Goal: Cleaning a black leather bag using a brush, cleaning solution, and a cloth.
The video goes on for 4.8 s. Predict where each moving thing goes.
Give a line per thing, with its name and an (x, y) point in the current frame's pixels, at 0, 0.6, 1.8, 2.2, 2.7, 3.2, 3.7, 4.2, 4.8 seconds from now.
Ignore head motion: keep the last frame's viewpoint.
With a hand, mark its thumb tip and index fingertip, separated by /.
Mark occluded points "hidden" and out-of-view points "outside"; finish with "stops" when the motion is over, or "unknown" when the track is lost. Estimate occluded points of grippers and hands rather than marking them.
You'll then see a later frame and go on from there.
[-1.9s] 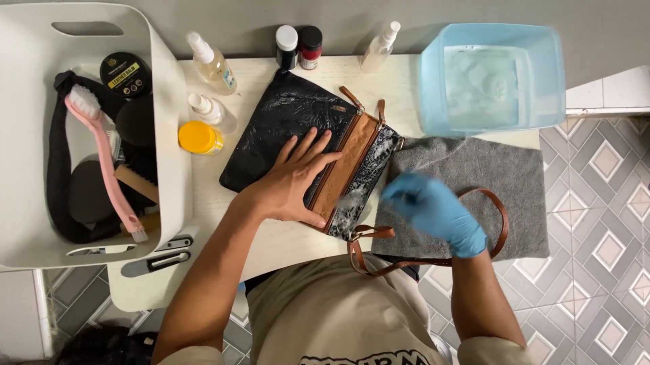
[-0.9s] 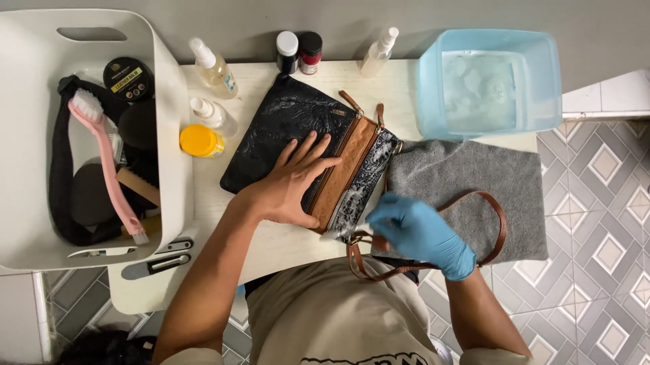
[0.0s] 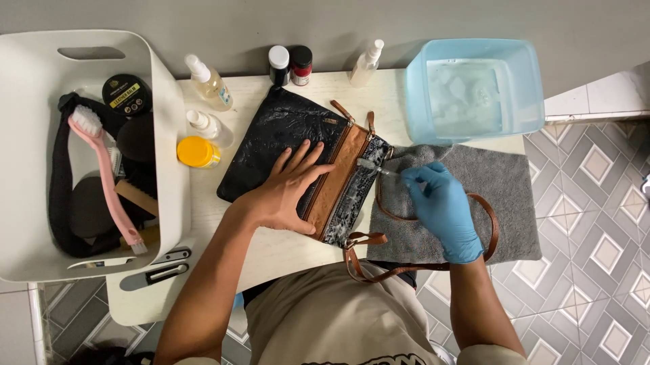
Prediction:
clear toothbrush: (400, 176) (393, 183) (405, 165) (389, 190) (404, 204) (411, 184) (399, 180) (406, 175) (386, 199)
right hand: (399, 194)/(393, 194) (392, 191)/(386, 188) (398, 178)/(395, 172) (398, 192)/(390, 188) (409, 205)/(403, 204) (411, 191)/(411, 187) (402, 189)/(394, 175) (413, 182)/(408, 165) (397, 213)/(380, 203)

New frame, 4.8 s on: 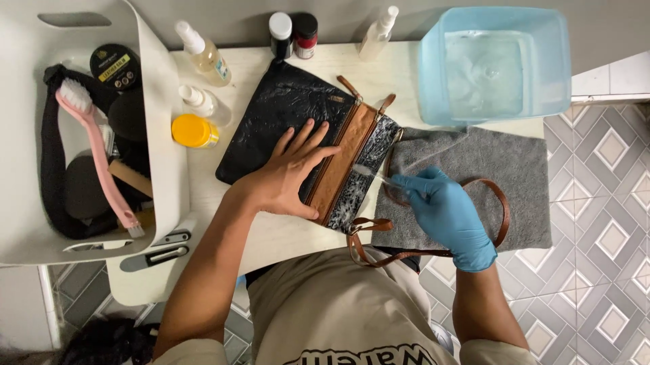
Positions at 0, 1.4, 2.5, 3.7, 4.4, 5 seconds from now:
clear toothbrush: (393, 184) (423, 182) (427, 152) (391, 184) (393, 179) (503, 97)
right hand: (404, 198)/(386, 188) (418, 194)/(416, 193) (428, 160)/(426, 157) (393, 183)/(389, 181) (390, 188)/(387, 183) (509, 110)/(503, 108)

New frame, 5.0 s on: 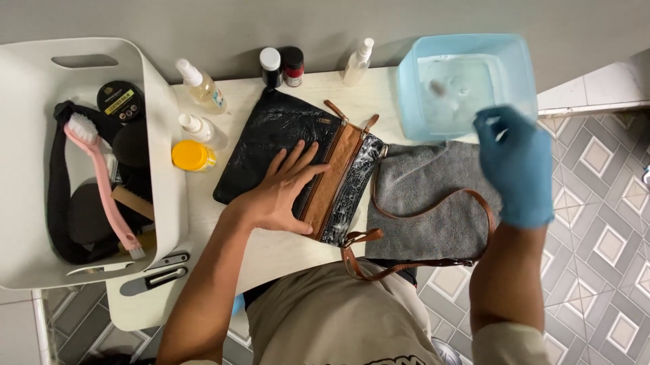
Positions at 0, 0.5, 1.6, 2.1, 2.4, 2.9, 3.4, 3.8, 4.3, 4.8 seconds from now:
clear toothbrush: (471, 112) (477, 102) (365, 215) (364, 226) (371, 209) (377, 197) (383, 175) (390, 168) (404, 179) (408, 174)
right hand: (478, 123)/(473, 121) (488, 109)/(480, 100) (378, 225)/(358, 219) (372, 234)/(358, 229) (377, 223)/(360, 219) (387, 203)/(374, 198) (386, 182)/(379, 172) (386, 181)/(379, 174) (403, 196)/(393, 191) (406, 189)/(397, 181)

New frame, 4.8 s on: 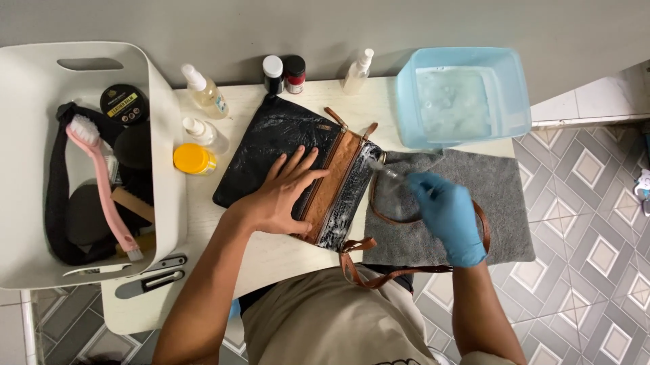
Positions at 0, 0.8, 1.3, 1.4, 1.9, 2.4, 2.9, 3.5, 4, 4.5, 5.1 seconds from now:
clear toothbrush: (406, 180) (385, 188) (374, 208) (369, 220) (356, 239) (356, 238) (376, 228) (379, 229) (393, 187) (405, 175) (403, 186)
right hand: (404, 195)/(395, 187) (395, 190)/(391, 183) (376, 214)/(369, 209) (373, 224)/(365, 219) (370, 237)/(356, 231) (368, 241)/(356, 235) (380, 235)/(373, 226) (387, 215)/(380, 215) (388, 195)/(386, 192) (411, 187)/(409, 182) (394, 195)/(391, 193)

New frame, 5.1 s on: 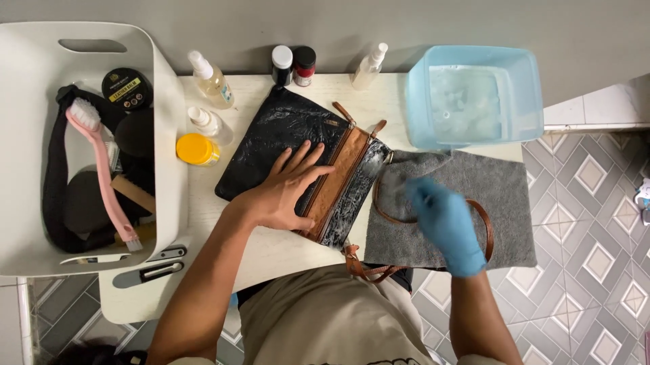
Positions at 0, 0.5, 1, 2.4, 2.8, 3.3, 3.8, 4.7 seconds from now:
clear toothbrush: (409, 185) (399, 186) (382, 224) (356, 171) (309, 163) (277, 137) (299, 147) (324, 156)
left hand: (310, 225)/(332, 170) (310, 224)/(332, 170) (311, 224)/(332, 170) (313, 181)/(326, 169) (318, 177)/(325, 167) (289, 146)/(299, 157) (299, 157)/(307, 169) (332, 177)/(326, 172)
right hand: (400, 194)/(397, 191) (402, 193)/(398, 192) (391, 217)/(384, 216) (367, 193)/(361, 178) (323, 182)/(317, 165) (362, 181)/(360, 161) (415, 178)/(416, 174) (377, 154)/(375, 151)

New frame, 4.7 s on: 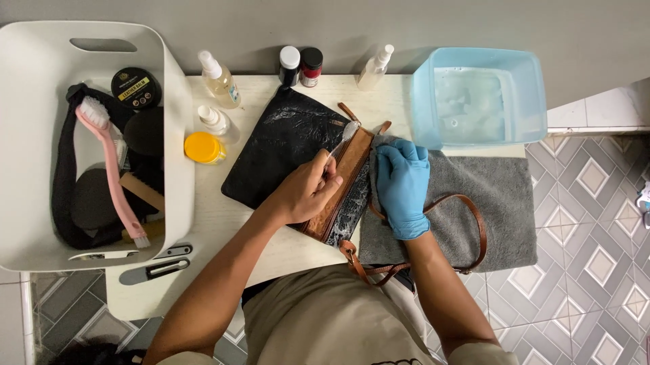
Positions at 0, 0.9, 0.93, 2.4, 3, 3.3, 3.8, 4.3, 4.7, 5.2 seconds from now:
clear toothbrush: (329, 157) (326, 151) (327, 152) (328, 148) (327, 152) (328, 151) (332, 157) (336, 157) (355, 182) (425, 250)
gray cloth: (452, 211) (446, 222) (446, 222) (443, 212) (439, 217) (443, 210) (463, 214) (467, 219) stops
left hand: (336, 179)/(330, 174) (335, 178)/(332, 173) (335, 177)/(332, 173) (338, 173)/(330, 174) (339, 177)/(332, 175) (340, 174)/(331, 174) (334, 167)/(336, 179) (334, 174)/(352, 172) (357, 190)/(374, 181) (444, 261)/(436, 251)
right hand: (380, 156)/(379, 153) (352, 237)/(351, 242) (358, 230)/(355, 234) (398, 143)/(398, 134) (483, 193)/(512, 175) (544, 188)/(538, 194) (473, 184)/(492, 168) (459, 178)/(483, 165) (460, 178)/(480, 165) (405, 253)/(396, 229)

